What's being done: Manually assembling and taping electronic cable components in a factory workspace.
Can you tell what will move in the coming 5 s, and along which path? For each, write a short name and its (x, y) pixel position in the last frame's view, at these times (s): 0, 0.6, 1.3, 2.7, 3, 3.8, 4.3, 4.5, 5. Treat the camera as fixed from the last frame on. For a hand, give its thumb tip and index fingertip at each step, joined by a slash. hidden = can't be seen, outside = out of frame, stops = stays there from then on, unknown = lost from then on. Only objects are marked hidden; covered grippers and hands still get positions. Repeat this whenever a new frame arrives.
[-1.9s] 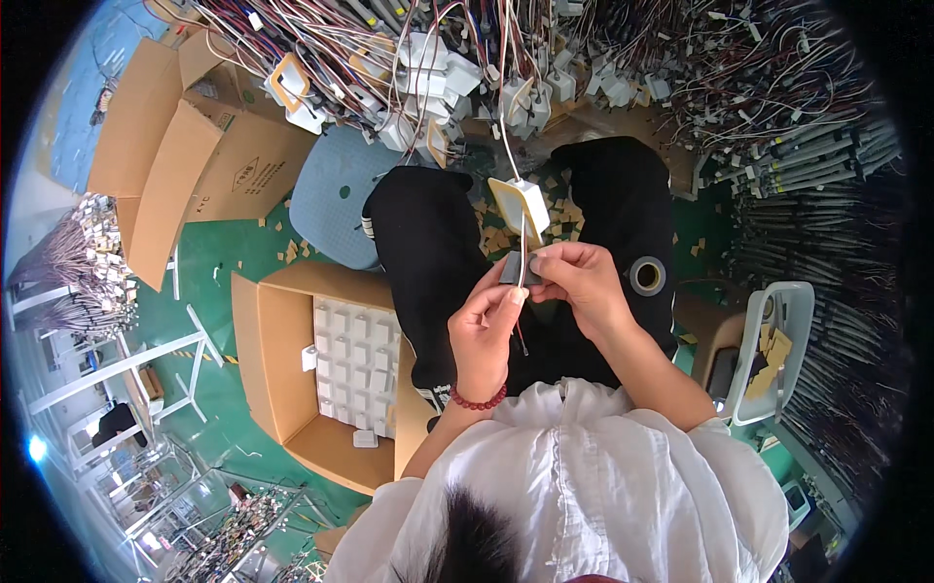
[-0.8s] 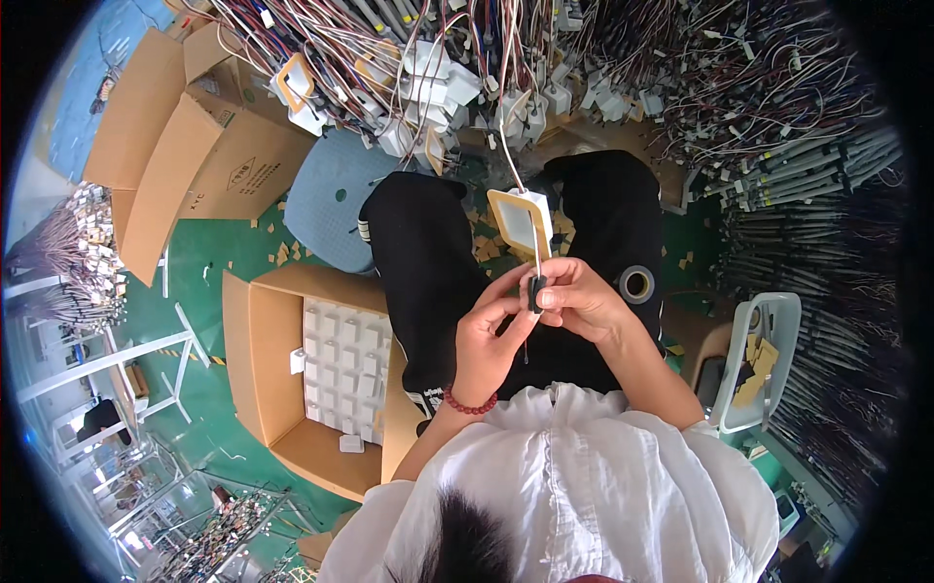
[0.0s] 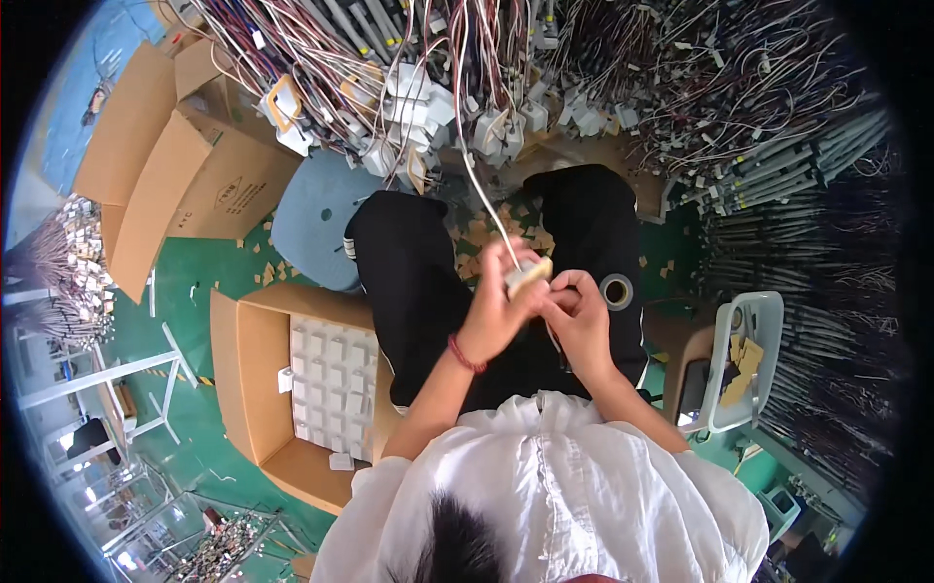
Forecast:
white plastic housing with tan rim: (527, 275) (501, 352) (498, 349) (507, 311) (506, 324) (492, 332) (510, 372) (507, 378) (502, 379)
red and white cable: (479, 187) (530, 202) (555, 193) (495, 202) (523, 212) (516, 214) (549, 226) (554, 226) (560, 226)
grey tape roll: (616, 291) (616, 291) (616, 291) (591, 312) (570, 333) (563, 364) (551, 340) (553, 346) (551, 353)
left hand: (543, 286)/(527, 245) (503, 348)/(467, 269) (505, 352)/(462, 264) (529, 319)/(521, 297) (541, 332)/(537, 318) (524, 336)/(522, 333) (521, 379)/(480, 243) (516, 380)/(487, 239) (513, 389)/(489, 233)
right hand: (539, 299)/(543, 284) (501, 332)/(491, 324) (512, 338)/(503, 321) (586, 340)/(582, 284) (561, 369)/(556, 304) (565, 406)/(549, 342) (561, 381)/(523, 324) (568, 390)/(524, 337) (568, 396)/(524, 339)

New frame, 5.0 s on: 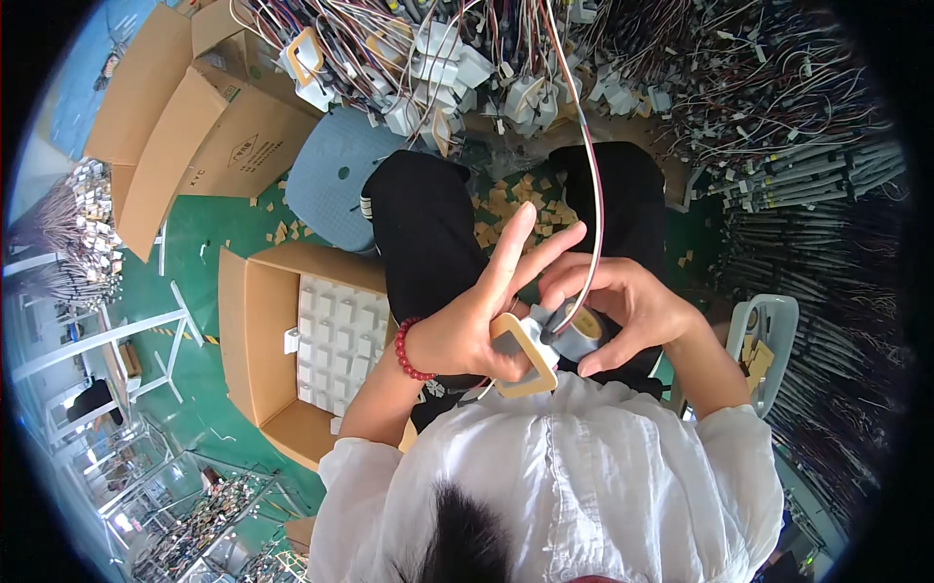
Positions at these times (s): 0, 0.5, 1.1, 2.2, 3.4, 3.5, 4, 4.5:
white plastic housing with tan rim: (522, 354) (521, 353) (524, 360) (498, 357) (496, 349) (494, 350) (489, 348) (509, 321)
red and white cable: (597, 197) (591, 190) (593, 200) (582, 201) (573, 202) (572, 194) (565, 203) (561, 200)
grey tape roll: (578, 331) (581, 326) (584, 343) (582, 358) (542, 308) (544, 312) (577, 372) (514, 272)
left hand: (532, 367)/(521, 197) (532, 367)/(516, 199) (538, 381)/(534, 205) (510, 335)/(511, 319) (496, 329)/(476, 317) (502, 332)/(479, 318) (490, 319)/(471, 318) (498, 322)/(487, 332)
right hand: (590, 379)/(549, 314) (588, 374)/(556, 308) (592, 389)/(554, 332) (600, 393)/(552, 334) (555, 358)/(525, 270) (555, 357)/(517, 274) (579, 412)/(538, 345) (577, 280)/(519, 309)

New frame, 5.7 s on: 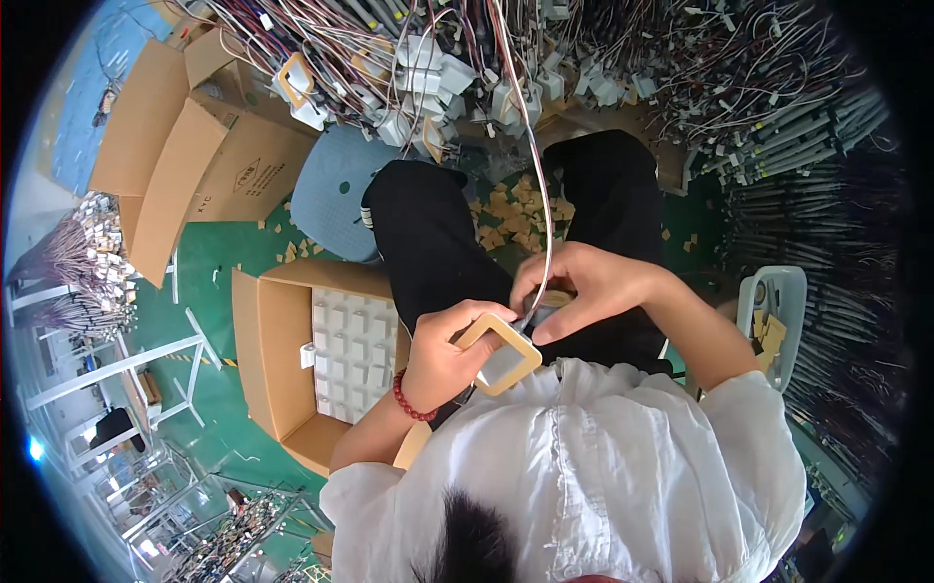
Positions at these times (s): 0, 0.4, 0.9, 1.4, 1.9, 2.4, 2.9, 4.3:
white plastic housing with tan rim: (499, 354) (503, 336) (505, 261) (489, 158) hidden hidden hidden hidden
red and white cable: (543, 189) (530, 176) (565, 125) hidden hidden hidden hidden hidden
grey tape roll: (549, 310) (537, 289) (595, 269) (631, 257) (631, 252) (631, 247) stops
red and white cable: hidden hidden hidden hidden hidden (415, 172) (496, 171) (462, 158)
left hand: (503, 335)/(505, 318) (503, 322)/(510, 300) (474, 266)/(482, 261) (493, 173)/(485, 153) (394, 134)/(390, 135) (356, 225)/(358, 226) (413, 278)/(427, 279) (319, 332)/(321, 347)
right hand: (541, 342)/(517, 319) (552, 296)/(529, 244) (581, 312)/(580, 323) (623, 254)/(624, 239) (536, 188)/(520, 159) (453, 107)/(431, 131) (420, 274)/(412, 268) (454, 245)/(458, 239)

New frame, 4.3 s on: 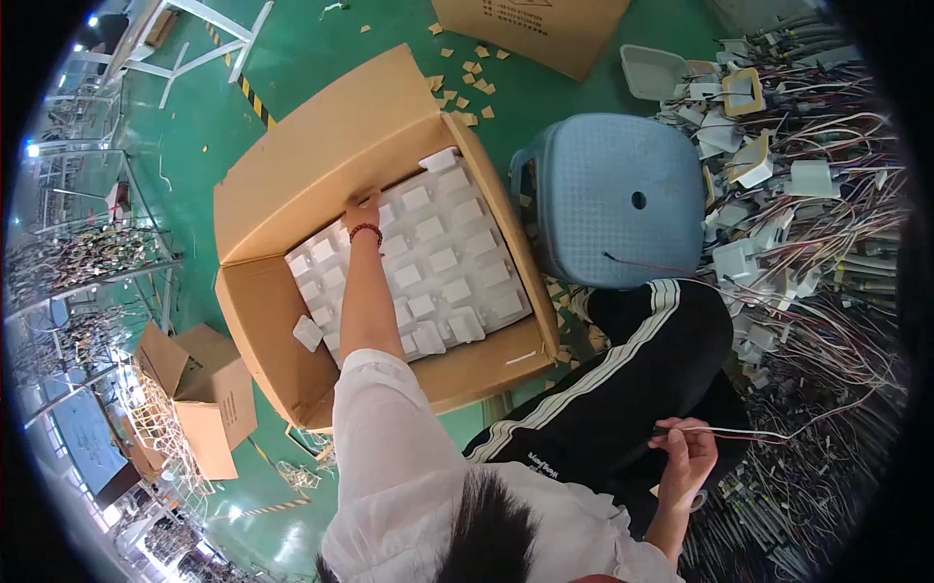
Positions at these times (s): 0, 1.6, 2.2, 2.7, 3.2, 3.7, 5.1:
white plastic housing with tan rim: (360, 201) (480, 231) (660, 531) (670, 563) (666, 559) (667, 551) (671, 522)
red and white cable: (759, 434) (753, 450) (756, 516) (746, 521) (748, 515) (746, 520) (727, 469)
left hand: (377, 189)/(357, 196) (453, 246)/(458, 227) (614, 518)/(655, 472) (616, 532)/(660, 524) (608, 532)/(658, 517) (605, 532)/(661, 507) (632, 489)/(644, 482)
right hand: (675, 429)/(677, 424) (664, 445)/(665, 441) (679, 514)/(687, 513) (668, 541)/(676, 537) (677, 539)/(687, 530) (667, 546)/(678, 544) (660, 498)/(658, 491)

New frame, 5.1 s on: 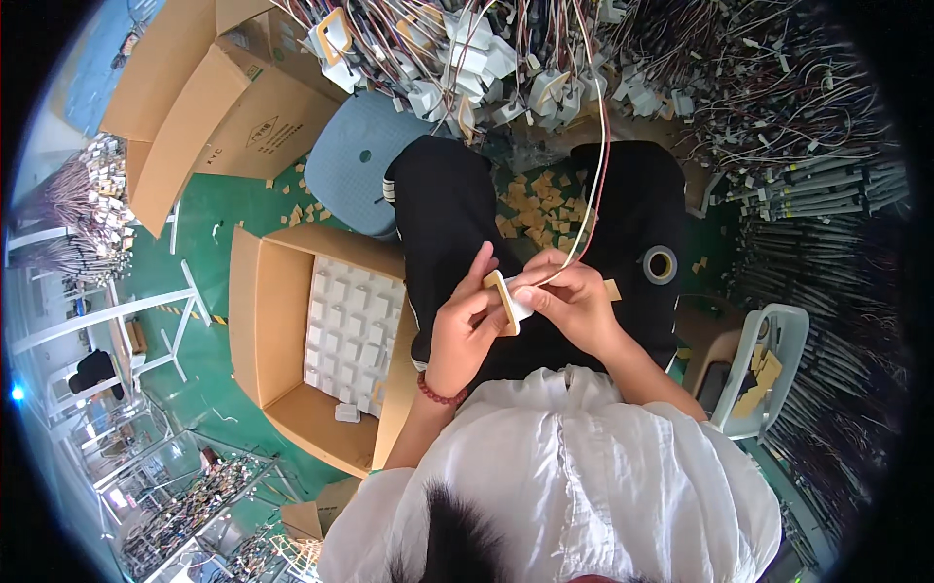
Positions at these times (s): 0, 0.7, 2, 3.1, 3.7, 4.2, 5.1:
white plastic housing with tan rim: (506, 302) (501, 255) (510, 172) (550, 178) (571, 188) (573, 194) (562, 194)
red and white cable: (597, 197) (541, 169) (535, 233) (566, 235) (579, 246) (576, 254) (564, 255)
left hand: (510, 311)/(514, 295) (507, 269)/(510, 257) (527, 310)/(540, 309) (475, 289)/(511, 252) (462, 277)/(548, 249) (522, 305)/(548, 256) (509, 304)/(540, 258)
right hand: (523, 293)/(512, 289) (523, 283)/(528, 242) (539, 281)/(529, 274) (543, 286)/(537, 287) (537, 296)/(534, 283) (531, 302)/(530, 287) (530, 297)/(525, 279)

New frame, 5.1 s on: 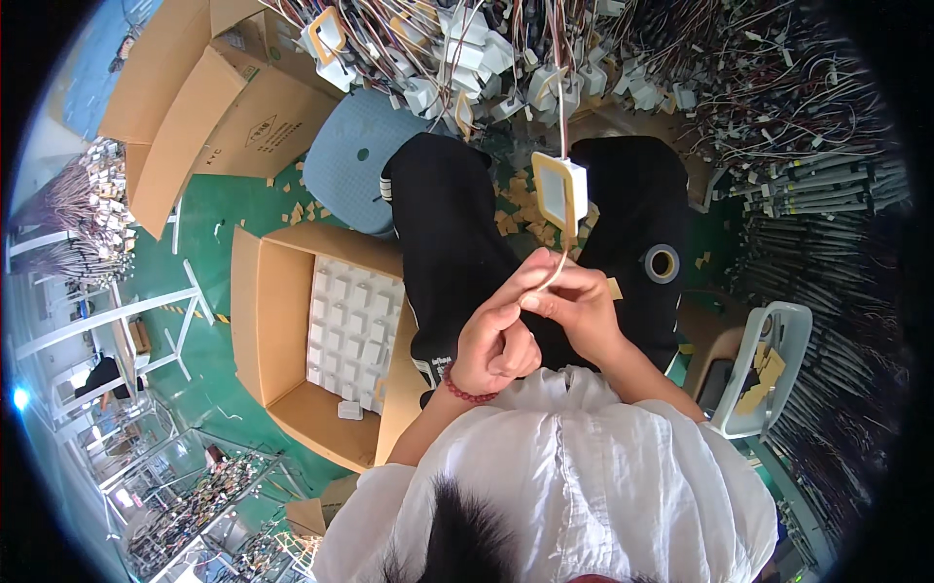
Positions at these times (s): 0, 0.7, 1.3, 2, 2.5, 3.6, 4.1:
white plastic housing with tan rim: (559, 192) (528, 203) (511, 208) (557, 209) (550, 191) (583, 190) (537, 180)
red and white cable: (562, 255) (484, 301) (489, 302) (545, 139) (543, 137) (569, 235) (533, 232)
grey adhesive foam pad: hidden hidden hidden hidden hidden (609, 280) (545, 267)
left hand: (506, 306)/(537, 258) (455, 338)/(483, 287) (459, 346)/(485, 294) (509, 284)/(501, 286) (513, 265)/(524, 271) (558, 271)/(571, 268) (519, 267)/(535, 258)
right hand: (528, 298)/(522, 279) (511, 288)/(494, 275) (516, 289)/(511, 283) (538, 307)/(550, 296) (778, 345)/(782, 337) (611, 287)/(601, 264) (570, 283)/(564, 273)

